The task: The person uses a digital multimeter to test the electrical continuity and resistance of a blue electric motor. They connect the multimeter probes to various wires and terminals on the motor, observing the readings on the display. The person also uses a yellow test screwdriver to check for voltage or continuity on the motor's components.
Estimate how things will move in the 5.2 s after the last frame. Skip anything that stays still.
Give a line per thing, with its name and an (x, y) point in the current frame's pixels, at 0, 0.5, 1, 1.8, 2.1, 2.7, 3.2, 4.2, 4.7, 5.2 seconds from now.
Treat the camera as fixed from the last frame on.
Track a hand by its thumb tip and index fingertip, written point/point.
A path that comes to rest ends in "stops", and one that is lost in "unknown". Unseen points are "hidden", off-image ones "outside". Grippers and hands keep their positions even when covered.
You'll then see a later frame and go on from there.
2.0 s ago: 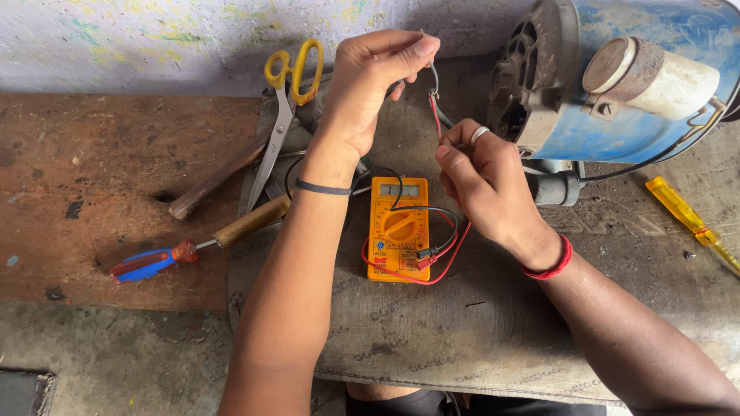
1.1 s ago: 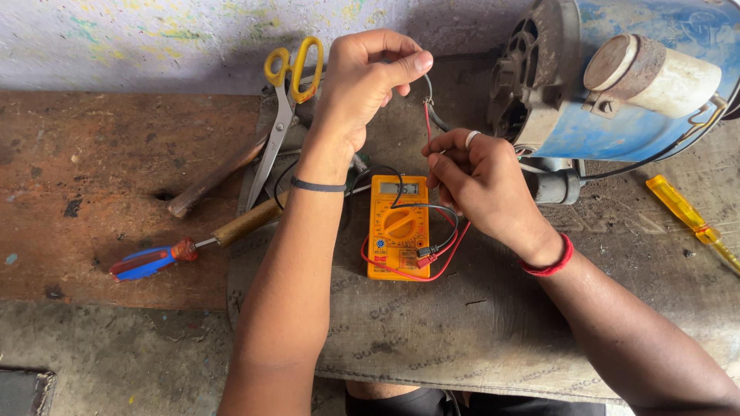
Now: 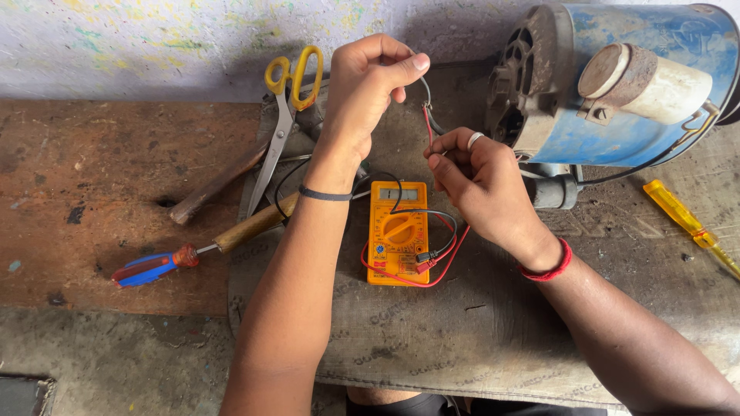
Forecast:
red multimeter probe lead: (456, 195) (455, 194) (436, 213) (423, 233) (427, 236) (431, 234) (485, 181) (463, 167) stops
black multimeter probe lead: (390, 174) (390, 175) (387, 174) (380, 176) (380, 176) (382, 174) (388, 172) (385, 171) (392, 95) (391, 95)
right hand: (433, 162)/(430, 159) (432, 160)/(430, 156) (416, 215)/(403, 212) (404, 237)/(388, 232) (414, 234)/(389, 232) (409, 237)/(388, 236) (461, 140)/(464, 127) (432, 165)/(438, 150) stops

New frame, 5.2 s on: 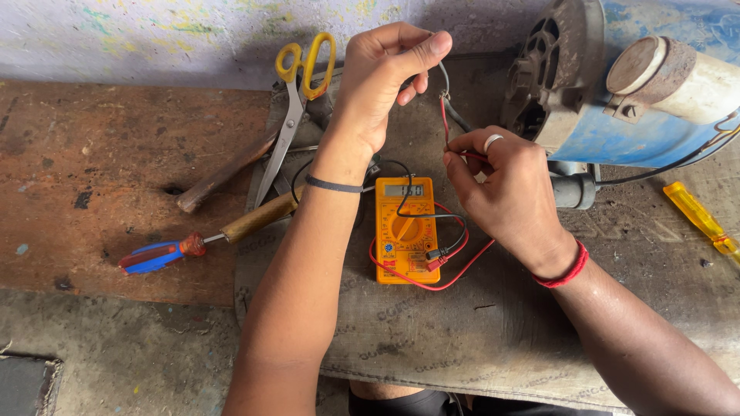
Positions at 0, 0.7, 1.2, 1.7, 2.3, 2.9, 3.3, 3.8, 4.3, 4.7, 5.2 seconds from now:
red multimeter probe lead: (480, 158) (484, 208) (483, 209) (474, 205) (469, 206) (466, 205) (474, 194) (492, 183) (493, 179) (492, 179) (485, 178)
black multimeter probe lead: (407, 84) (409, 89) (410, 91) (400, 147) (400, 150) (396, 160) (394, 180) (407, 90) (404, 88) (404, 88) (411, 84)
black motor cable with stripped wires: (454, 112) (438, 125) (440, 126) (452, 125) (446, 131) (446, 133) (443, 137) (444, 123) stops
left hand: (444, 42)/(441, 52) (448, 48)/(442, 62) (451, 52)/(445, 66) (459, 64)/(454, 73) (458, 63)/(451, 73) (461, 69)/(455, 81) (459, 67)/(454, 77) (447, 52)/(442, 61) (442, 46)/(438, 58) (443, 45)/(438, 57) (441, 44)/(449, 48)
right hand: (448, 158)/(453, 148) (454, 163)/(451, 168) (438, 177)/(430, 178) (452, 167)/(454, 165) (438, 178)/(440, 176) (449, 187)/(456, 188) (444, 189)/(445, 193) (449, 165)/(450, 167) (454, 158)/(455, 163) (453, 157)/(453, 162) (463, 155)/(449, 157)

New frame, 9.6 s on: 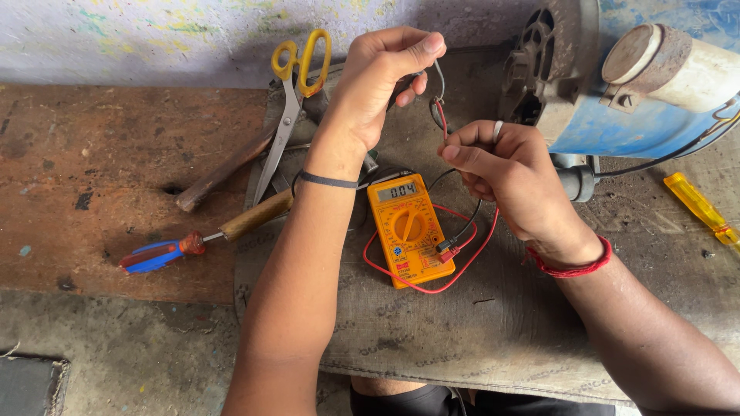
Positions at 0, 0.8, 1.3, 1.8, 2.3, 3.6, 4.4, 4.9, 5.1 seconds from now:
red multimeter probe lead: (491, 186) (571, 107) (517, 102) (490, 130) (532, 118) (560, 125) (586, 146) (596, 154) (596, 131)
right hand: (451, 150)/(448, 154) (570, 94)/(584, 80) (524, 113)/(517, 68) (503, 101)/(487, 117) (565, 88)/(531, 100) (582, 85)/(552, 108) (621, 112)/(584, 131) (638, 108)/(593, 146) (650, 101)/(580, 147)

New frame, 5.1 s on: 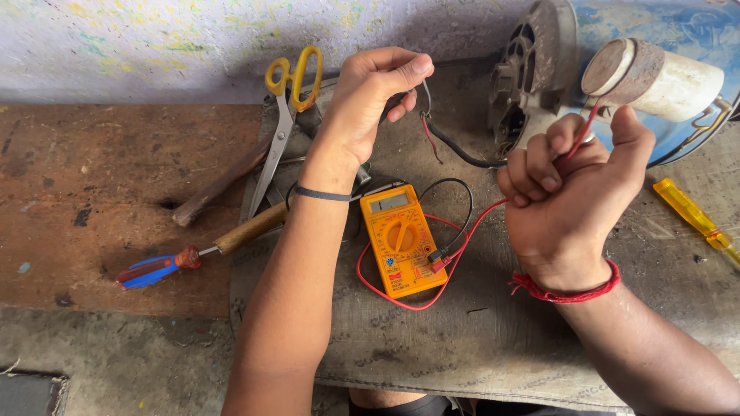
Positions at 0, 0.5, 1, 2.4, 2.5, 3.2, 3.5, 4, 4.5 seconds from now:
red multimeter probe lead: (580, 139) (598, 135) (598, 147) (587, 147) (585, 148) (590, 144) (598, 140) stops
right hand: (630, 109)/(566, 155) (621, 108)/(583, 168) (625, 109)/(585, 168) (620, 103)/(574, 144) (623, 103)/(575, 145) (617, 102)/(586, 163) (632, 107)/(584, 165) (635, 113)/(585, 169) (619, 114)/(588, 167)

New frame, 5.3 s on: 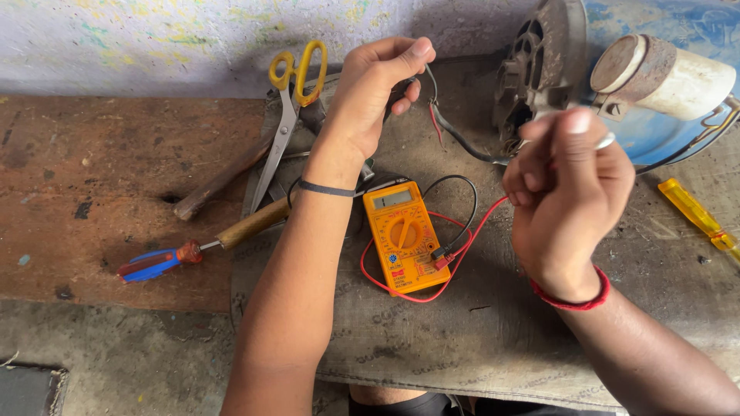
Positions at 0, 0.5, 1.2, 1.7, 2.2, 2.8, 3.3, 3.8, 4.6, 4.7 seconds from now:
red multimeter probe lead: (553, 156) (489, 156) (462, 163) (466, 173) (468, 169) (468, 169) (469, 170) (469, 169) (475, 175) (475, 177)
black motor cable with stripped wires: (444, 124) (440, 121) (438, 122) (431, 128) stops
right hand: (578, 116)/(535, 148) (461, 140)/(468, 131) (436, 170)/(442, 157) (436, 168)/(444, 162) (436, 162)/(445, 159) (437, 162)/(445, 160) (437, 163)/(445, 161) (438, 163)/(445, 157) stops

